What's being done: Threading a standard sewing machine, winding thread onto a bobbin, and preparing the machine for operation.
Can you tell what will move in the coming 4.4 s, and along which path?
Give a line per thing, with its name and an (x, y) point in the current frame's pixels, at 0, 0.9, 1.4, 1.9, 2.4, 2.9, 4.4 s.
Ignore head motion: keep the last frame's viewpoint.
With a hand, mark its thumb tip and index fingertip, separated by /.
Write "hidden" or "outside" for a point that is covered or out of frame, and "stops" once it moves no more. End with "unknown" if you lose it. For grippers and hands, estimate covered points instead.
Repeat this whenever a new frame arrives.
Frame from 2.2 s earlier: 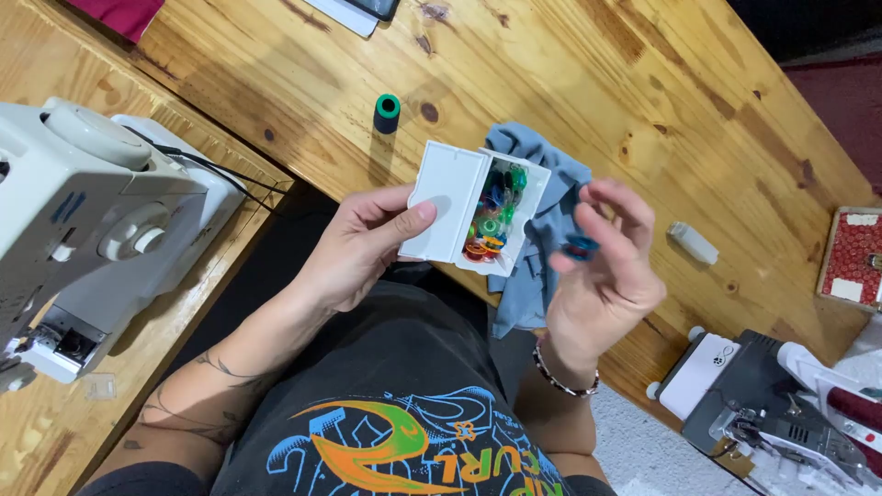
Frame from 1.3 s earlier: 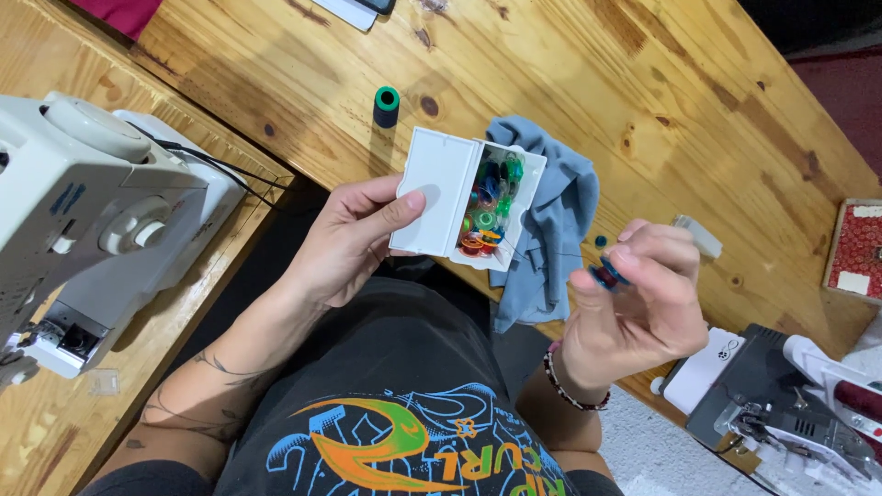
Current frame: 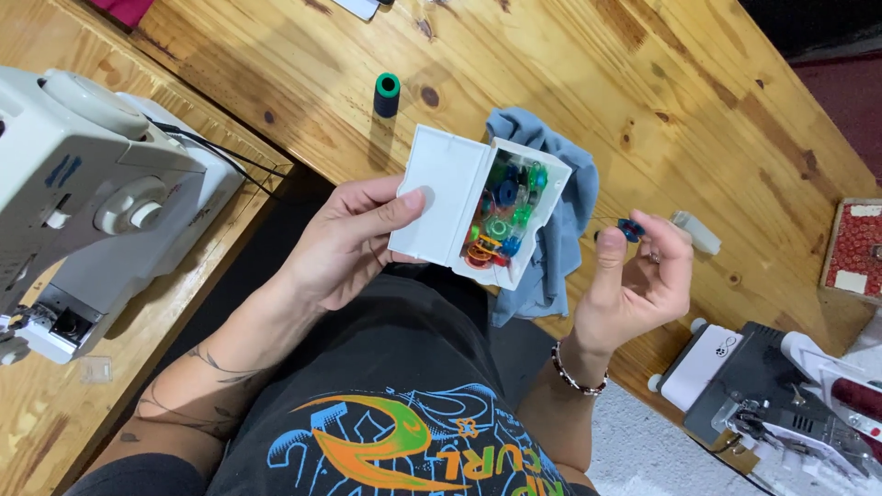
white plastic bobbin box: (480, 207) (417, 180) (417, 176) (418, 173) (418, 173) (417, 169) hidden
blue bobbin: (630, 230) (492, 200) (469, 187) (469, 187) (469, 187) (469, 187) hidden
red bobbin: hidden hidden hidden hidden (435, 201) (432, 190) outside
left hand: (420, 197)/(445, 186) (398, 171)/(400, 169) (401, 182)/(402, 171) (398, 179)/(398, 174) (399, 178)/(399, 170) (388, 183)/(375, 143) outside
right hand: (613, 223)/(639, 213) (486, 203)/(489, 192) (436, 221)/(439, 203) (428, 211)/(429, 196) (423, 213)/(433, 198) (405, 199)/(425, 168) outside

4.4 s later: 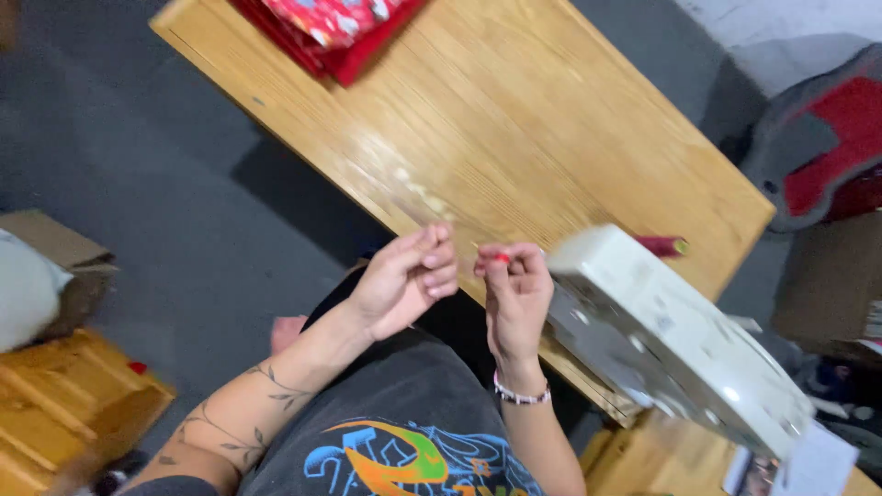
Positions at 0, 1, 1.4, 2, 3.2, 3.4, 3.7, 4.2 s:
red bobbin: (502, 258) (348, 48) (360, 73) (380, 77) (370, 91) (370, 91) (406, 114) (431, 166)
red cat-print fabric: (331, 25) (331, 25) (331, 25) outside outside outside outside outside
left hand: (437, 227)/(446, 234) (295, 22)/(299, 37) (305, 2)/(277, 15) (311, 21)/(290, 22) (329, 42)/(329, 30) (331, 41)/(330, 31) (336, 71)/(329, 93) (343, 94)/(342, 109)
right hand: (494, 257)/(506, 255) (336, 19)/(351, 17) (335, 39)/(353, 43) (354, 36)/(368, 46) (372, 62)/(376, 70) (371, 62)/(376, 71) (396, 84)/(403, 92) (423, 147)/(447, 156)

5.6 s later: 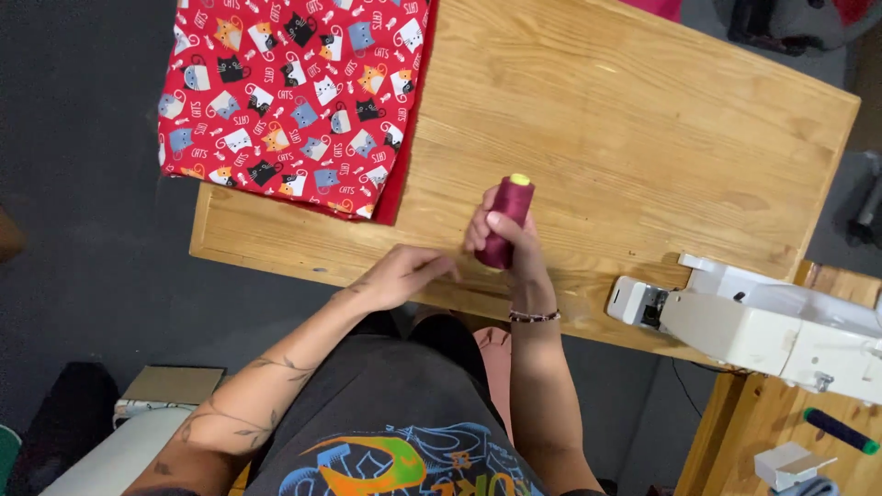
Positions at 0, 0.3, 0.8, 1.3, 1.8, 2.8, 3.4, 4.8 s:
maroon thread cone: (506, 220) (446, 229) (415, 220) (401, 233) (397, 215) (408, 214) (425, 218) (459, 228)
red cat-print fabric: (292, 96) (292, 96) (280, 104) (271, 115) (267, 119) (271, 120) (266, 120) (204, 142)
left hand: (451, 258)/(462, 268) (395, 243)/(399, 246) (379, 217)/(379, 224) (359, 234)/(358, 234) (340, 206)/(345, 214) (362, 228)/(359, 231) (378, 219)/(381, 223) (393, 236)/(398, 250)
right hand: (487, 220)/(483, 204) (411, 246)/(426, 222) (387, 230)/(406, 208) (373, 232)/(389, 225) (365, 210)/(380, 207) (379, 210)/(393, 206) (396, 218)/(412, 212) (449, 211)/(458, 211)

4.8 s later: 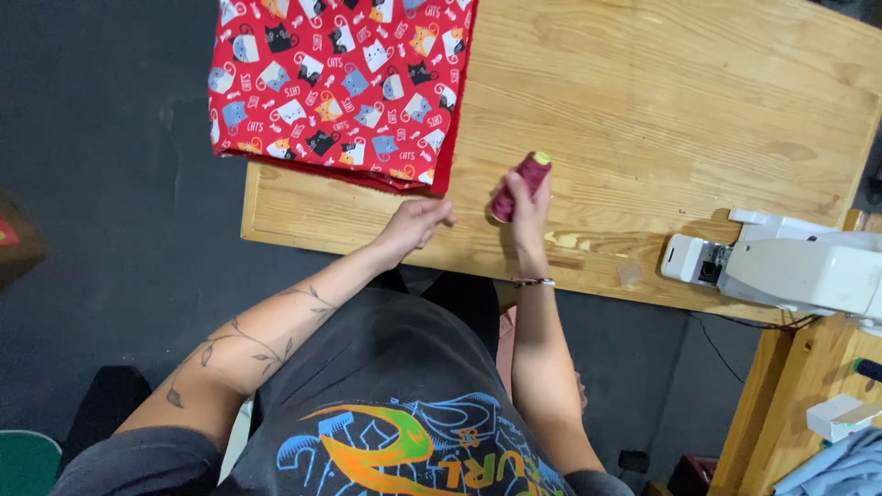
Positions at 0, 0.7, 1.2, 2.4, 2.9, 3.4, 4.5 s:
maroon thread cone: (521, 187) (530, 188) (495, 161) outside outside outside outside
left hand: (449, 203)/(453, 218) (508, 195)/(520, 199) (492, 190)/(507, 197) outside outside outside outside
right hand: (508, 172)/(517, 172) (540, 176)/(536, 146) (508, 160)/(510, 141) outside outside unknown

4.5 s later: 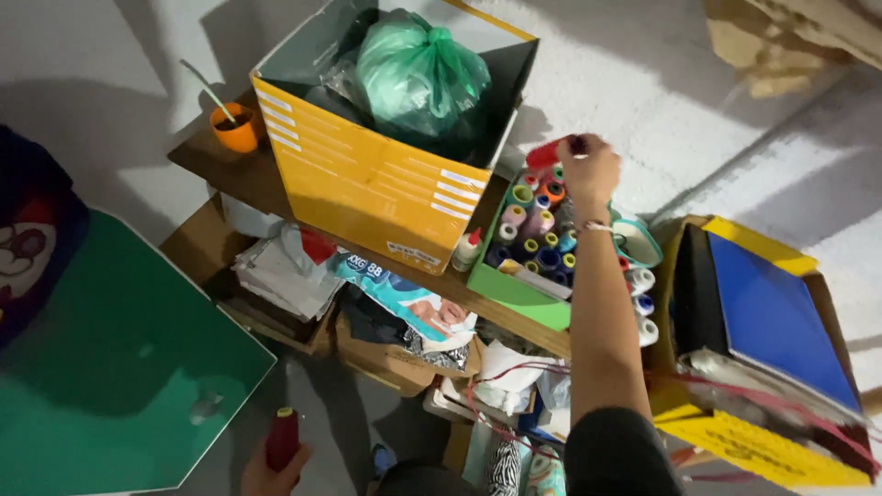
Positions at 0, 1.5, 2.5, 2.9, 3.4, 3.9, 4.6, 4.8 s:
maroon thread cone: (283, 440) outside hidden hidden hidden hidden hidden hidden
bright red thread spool: (554, 152) hidden hidden hidden outside outside stops

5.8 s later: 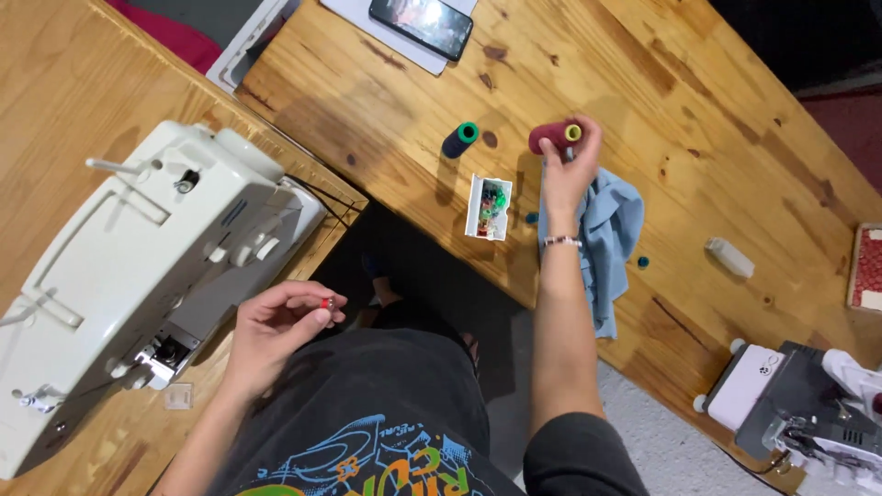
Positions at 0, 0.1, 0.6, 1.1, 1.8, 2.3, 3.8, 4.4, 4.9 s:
red bobbin: (328, 303) (342, 295) (370, 263) (375, 265) (389, 269) (396, 275) (405, 279) (414, 200) (444, 158)
left hand: (333, 314)/(335, 294) (346, 305)/(348, 283) (381, 270)/(377, 250) (389, 271)/(384, 250) (403, 276)/(400, 257) (412, 284)/(410, 266) (421, 287)/(419, 269) (438, 214)/(431, 195) (465, 170)/(463, 153)
right hand: (546, 138)/(580, 115) (536, 135)/(566, 111) (539, 183)/(541, 176) (501, 208)/(501, 196) (563, 220)/(553, 217) (507, 214)/(497, 187) (519, 237)/(497, 238) (564, 229)/(552, 218) (577, 242)/(562, 235)

